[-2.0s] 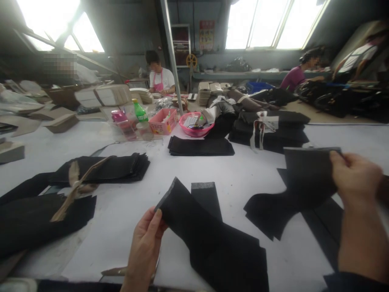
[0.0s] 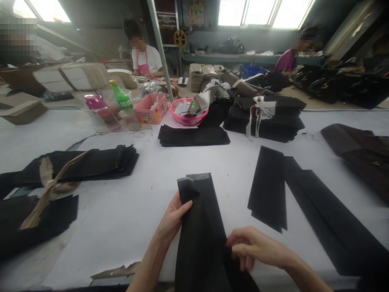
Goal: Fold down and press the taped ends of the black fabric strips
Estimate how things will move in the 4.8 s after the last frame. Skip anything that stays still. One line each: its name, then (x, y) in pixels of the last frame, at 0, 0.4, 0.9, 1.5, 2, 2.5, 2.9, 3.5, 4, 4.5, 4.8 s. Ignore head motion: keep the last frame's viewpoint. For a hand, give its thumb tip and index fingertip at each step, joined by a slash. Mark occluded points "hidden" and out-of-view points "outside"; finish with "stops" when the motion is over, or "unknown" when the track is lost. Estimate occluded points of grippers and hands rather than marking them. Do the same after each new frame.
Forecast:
long black fabric strip: (198, 242) (203, 238) (206, 233) (205, 222) (205, 219) (204, 214) stops
left hand: (192, 201)/(191, 185) (195, 202)/(196, 188) (191, 195)/(189, 202) (190, 192)/(188, 201) (189, 189)/(186, 201) stops
right hand: (231, 248)/(226, 246) (213, 193)/(209, 198) (212, 186)/(213, 192) (210, 181)/(212, 186) (211, 178)/(213, 185) stops

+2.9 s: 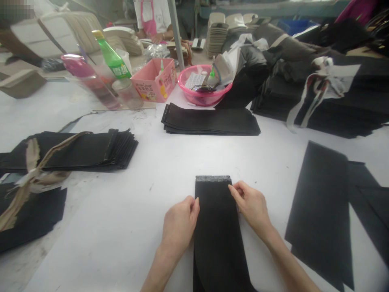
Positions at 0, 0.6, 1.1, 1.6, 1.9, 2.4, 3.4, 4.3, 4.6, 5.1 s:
long black fabric strip: (219, 243) (220, 242) (219, 239) (219, 239) (219, 239) (219, 240) (219, 242) (223, 259) (223, 267) (223, 274)
left hand: (197, 201)/(193, 215) (198, 199)/(193, 215) (199, 200)/(193, 215) (198, 200)/(193, 215) (198, 200)/(193, 215) (198, 199)/(194, 213) (198, 200)/(193, 214) (199, 201)/(194, 213) (200, 201)/(203, 191) (205, 204)/(215, 194)
right hand: (230, 186)/(234, 196) (230, 185)/(235, 195) (232, 186)/(235, 193) (232, 186)/(234, 193) (231, 186)/(234, 193) (231, 185)/(234, 193) (232, 186)/(234, 193) (232, 187)/(237, 192) (232, 186)/(236, 191) (231, 184)/(236, 184)

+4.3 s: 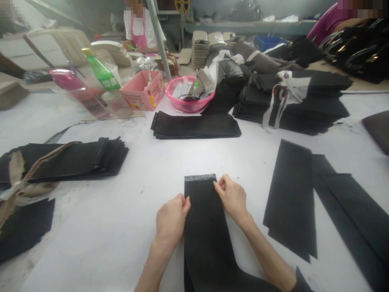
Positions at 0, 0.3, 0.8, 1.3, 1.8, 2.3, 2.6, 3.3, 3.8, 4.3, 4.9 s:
long black fabric strip: (210, 247) (210, 253) (210, 260) stops
left hand: (188, 198)/(184, 209) (188, 198)/(191, 189) (193, 200)/(201, 190) (194, 191)/(199, 188) (192, 183)/(197, 175) (194, 185)/(199, 180) (194, 185)/(199, 180) (196, 187)/(200, 181) (197, 187)/(201, 180) (197, 188)/(203, 179) (199, 188)/(206, 179)
right hand: (217, 183)/(221, 188) (217, 182)/(221, 187) (216, 180)/(220, 180) (203, 182)/(203, 176) (204, 181)/(203, 176) (203, 181)/(202, 178) (203, 181)/(203, 181) (204, 181)/(201, 182) (206, 181)/(206, 181) (209, 181)/(208, 180) (214, 180)/(209, 179)

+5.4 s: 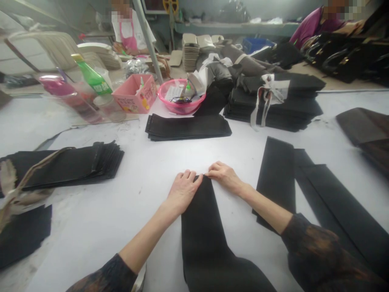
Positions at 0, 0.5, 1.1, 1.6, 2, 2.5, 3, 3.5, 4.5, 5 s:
long black fabric strip: (205, 246) (206, 245) (207, 244) (207, 252) (205, 247) (203, 241) (203, 239) (204, 238) (204, 235) (203, 234)
left hand: (194, 185)/(202, 175) (195, 184)/(204, 175) (196, 184)/(205, 175) (187, 182)/(194, 175) (183, 183)/(187, 178) (180, 183)/(184, 178) (180, 183)/(183, 179) (177, 182)/(180, 180) (178, 183)/(185, 178) (179, 185)/(185, 180)
right hand: (208, 177)/(207, 177) (209, 177)/(208, 176) (213, 178)/(208, 176) (199, 180)/(196, 177) (198, 180)/(189, 177) stops

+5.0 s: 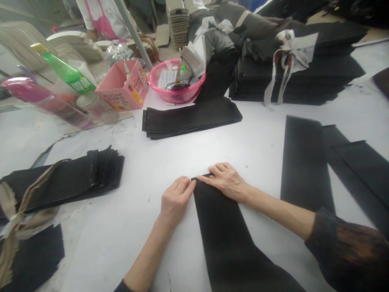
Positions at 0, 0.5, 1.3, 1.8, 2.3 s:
long black fabric strip: (229, 245) (230, 244) (231, 247) (233, 253) (234, 258)
right hand: (210, 179)/(199, 176) (209, 179)/(199, 176) (218, 177)/(210, 173) (229, 173)/(221, 171) (212, 180)/(214, 177)

